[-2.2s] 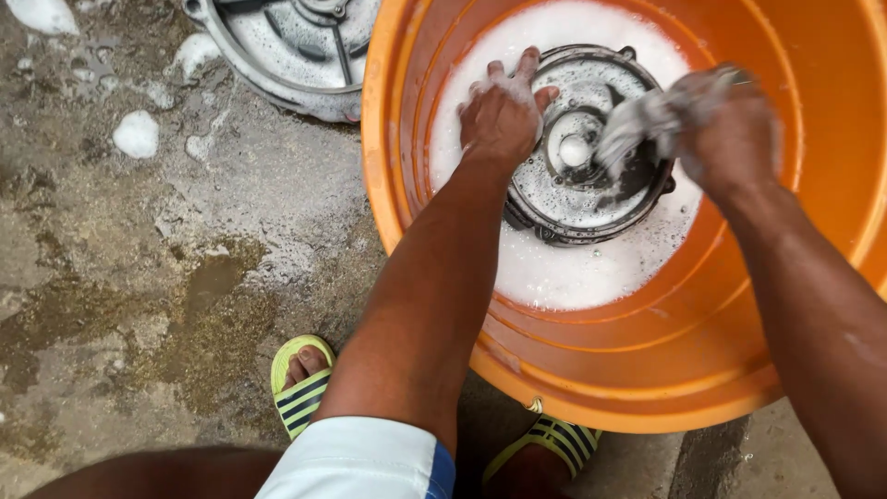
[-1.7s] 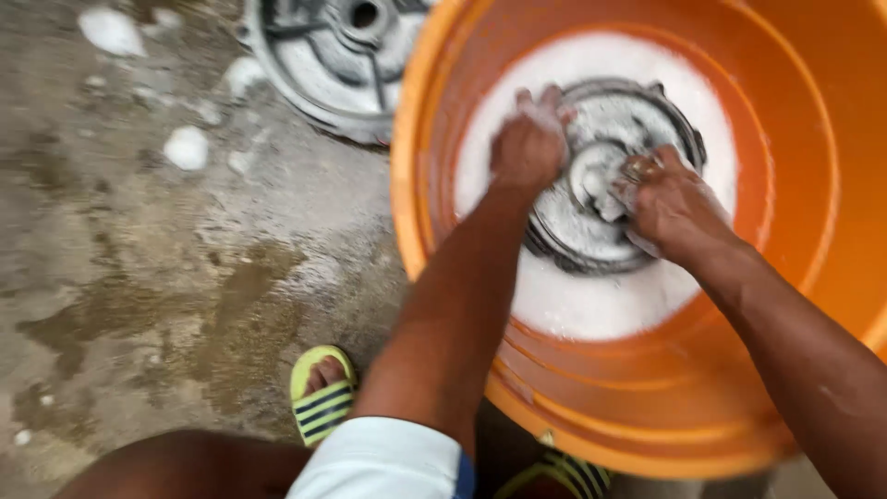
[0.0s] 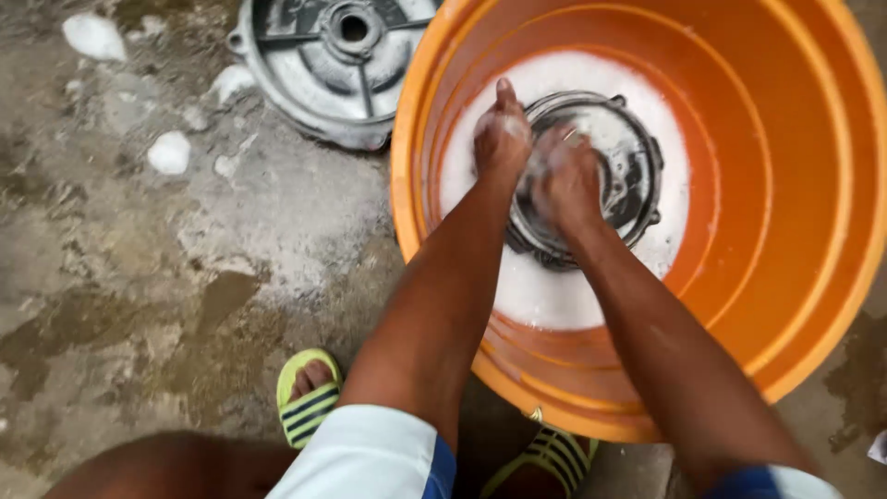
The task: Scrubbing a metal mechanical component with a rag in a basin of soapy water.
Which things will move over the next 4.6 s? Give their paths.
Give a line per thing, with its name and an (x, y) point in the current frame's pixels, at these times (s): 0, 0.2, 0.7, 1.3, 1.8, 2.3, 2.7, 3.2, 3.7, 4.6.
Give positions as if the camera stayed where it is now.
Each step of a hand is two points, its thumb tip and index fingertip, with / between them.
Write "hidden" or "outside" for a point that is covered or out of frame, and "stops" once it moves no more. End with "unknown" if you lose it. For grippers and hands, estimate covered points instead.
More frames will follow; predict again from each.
gray soapy rag: (543, 169) (547, 144) (548, 194) (668, 195) (650, 272) (635, 106) (568, 90) (571, 77) (602, 81) (541, 103)
round metal cover with closed hub: (577, 179) (574, 188) (578, 172) (569, 178) (568, 182) (561, 167) (568, 174) (576, 169) (578, 171) (573, 176)
left hand: (500, 84)/(526, 118) (510, 94)/(511, 111) (536, 104)/(519, 107) (540, 113)/(511, 112) (542, 116)/(516, 112) (537, 94)/(511, 101) (517, 86)/(510, 109) (519, 87)/(507, 113) (521, 79)/(511, 97) (501, 99)/(492, 102)
right hand: (538, 170)/(545, 145) (560, 156)/(558, 134) (566, 207)/(555, 181) (640, 257)/(653, 237) (663, 272)/(655, 248) (612, 99)/(626, 90) (563, 87)/(577, 76) (578, 61)/(566, 65) (620, 87)/(617, 67) (549, 100)/(540, 92)

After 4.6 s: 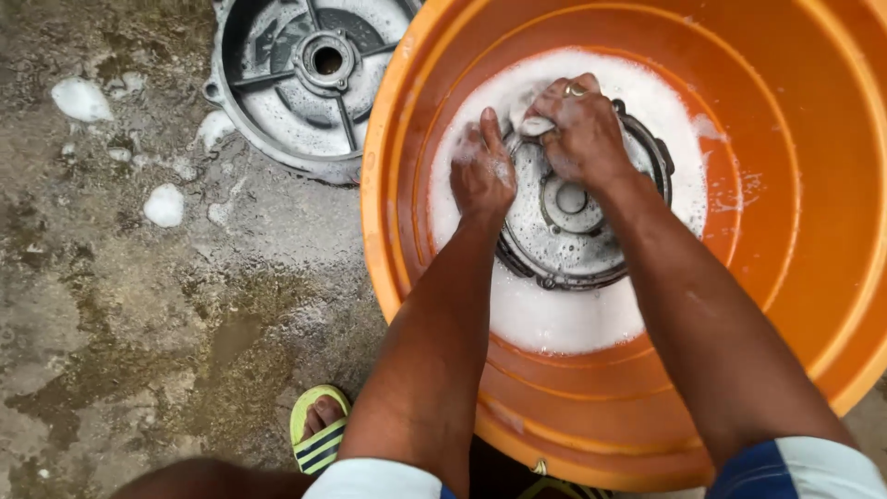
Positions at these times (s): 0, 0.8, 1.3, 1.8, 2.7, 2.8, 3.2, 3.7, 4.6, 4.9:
gray soapy rag: (536, 122) (589, 97) (574, 104) (558, 104) (598, 95) (584, 94) (501, 134) (617, 105) (697, 200) (623, 129)
left hand: (494, 123)/(486, 124) (502, 104)/(503, 130) (486, 132)/(482, 124) (498, 108)/(498, 140) (469, 113)/(485, 134) (478, 105)/(488, 140) (474, 109)/(488, 128) (493, 109)/(490, 135) (496, 112)/(482, 129) (492, 113)/(479, 132)
right hand: (545, 118)/(535, 110) (598, 93)/(600, 84) (573, 119)/(556, 100) (568, 81)/(580, 87) (614, 82)/(631, 83) (592, 76)/(605, 77) (513, 119)/(493, 134) (679, 74)/(680, 81) (709, 179)/(711, 177) (630, 135)/(643, 118)

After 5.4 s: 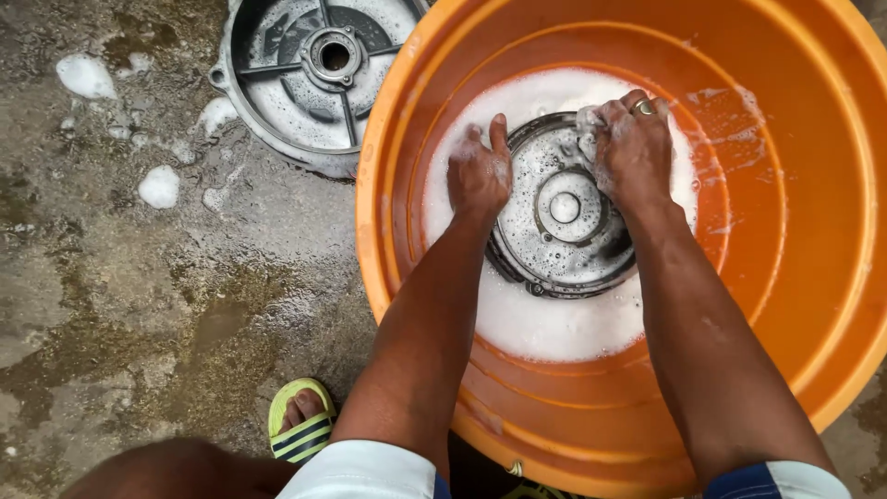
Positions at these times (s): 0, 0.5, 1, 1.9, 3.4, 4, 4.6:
gray soapy rag: (596, 139) (584, 141) (590, 143) (621, 158) (664, 234) (616, 145) (652, 269)
left hand: (499, 121)/(478, 137) (501, 115)/(477, 128) (498, 115)/(479, 131) (502, 117)/(482, 129) (502, 121)/(479, 129) (501, 124)/(481, 135) (503, 123)/(504, 144)
right hand: (604, 127)/(610, 117) (602, 95)/(604, 87) (606, 98)/(590, 124) (630, 132)/(640, 138) (657, 215)/(666, 209) (613, 128)/(602, 128) (669, 249)/(659, 238)

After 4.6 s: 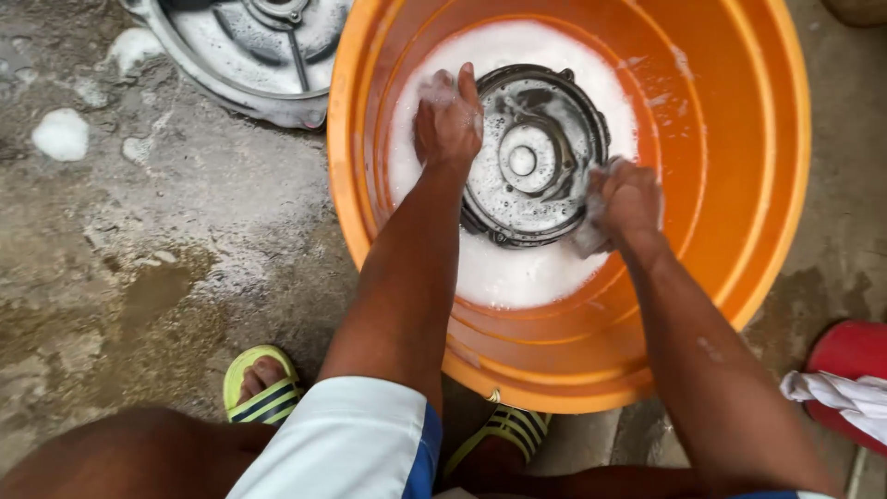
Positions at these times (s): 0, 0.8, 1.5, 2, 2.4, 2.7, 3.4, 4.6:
gray soapy rag: (595, 219) (568, 108) (579, 222) (612, 171) (607, 163) (574, 231) (571, 107) (588, 241)
left hand: (463, 68)/(462, 93) (494, 72)/(457, 72) (491, 76)/(461, 74) (501, 95)/(461, 100) (498, 90)/(471, 77) (495, 83)/(470, 75) (495, 90)/(467, 71) (498, 95)/(470, 79)
right hand: (609, 200)/(601, 189) (573, 75)/(574, 83) (583, 175)/(597, 191) (619, 136)/(609, 148) (613, 143)/(599, 151) (594, 215)/(587, 188) (578, 70)/(576, 88) (586, 243)/(590, 230)

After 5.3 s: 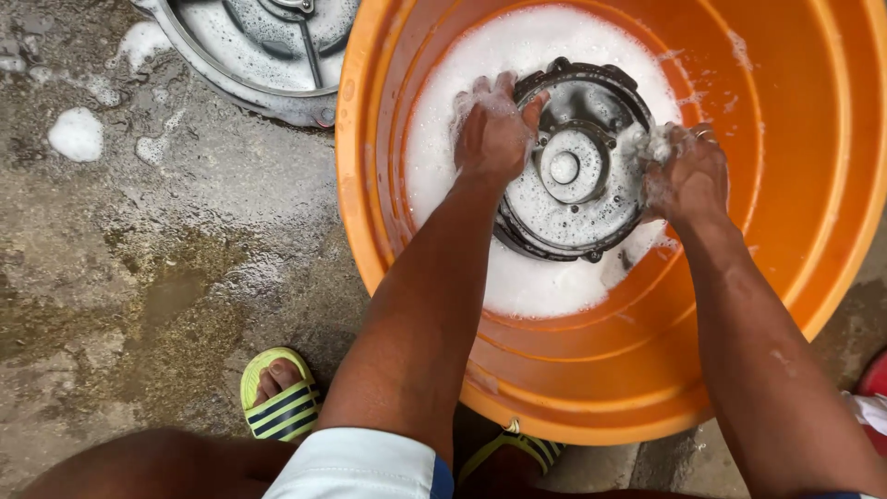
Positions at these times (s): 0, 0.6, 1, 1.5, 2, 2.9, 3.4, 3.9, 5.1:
gray soapy rag: (649, 159) (658, 171) (649, 112) (649, 124) (635, 103) (638, 159) (598, 94) (643, 109) (669, 108)
round metal cover with closed hub: (567, 161) (565, 163) (557, 163) (563, 160) (567, 152) (565, 149) (552, 150) (566, 125) (553, 134)
left hand: (541, 96)/(509, 74) (541, 96)/(510, 77) (532, 95)/(503, 81) (541, 90)/(510, 74) (542, 83)/(508, 65) (526, 86)/(505, 91) (520, 90)/(492, 63) (525, 64)/(503, 65) (516, 66)/(491, 47)
right hand: (659, 149)/(671, 146) (660, 185)/(663, 157) (660, 111)/(665, 99) (659, 119)/(650, 113) (657, 72)/(640, 81) (651, 146)/(660, 141) (598, 120)/(603, 85) (633, 116)/(644, 99) (624, 93)/(612, 67)

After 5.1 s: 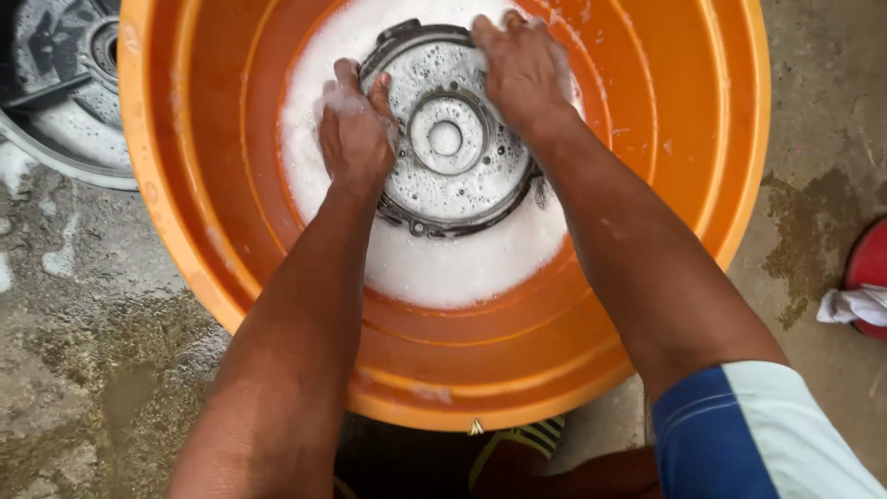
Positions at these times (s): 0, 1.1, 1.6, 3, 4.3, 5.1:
gray soapy rag: (557, 67) (557, 58) (540, 139) (577, 205) (572, 134) (565, 195)
left hand: (382, 80)/(354, 68) (388, 69)/(367, 74) (389, 67)/(364, 74) (391, 74)/(367, 75) (396, 71)/(367, 66) (398, 64)/(374, 70)
right hand: (507, 66)/(487, 44) (490, 46)/(473, 44) (532, 122)/(544, 113) (574, 202)/(577, 194) (582, 79)/(575, 84) (566, 188)/(561, 184)

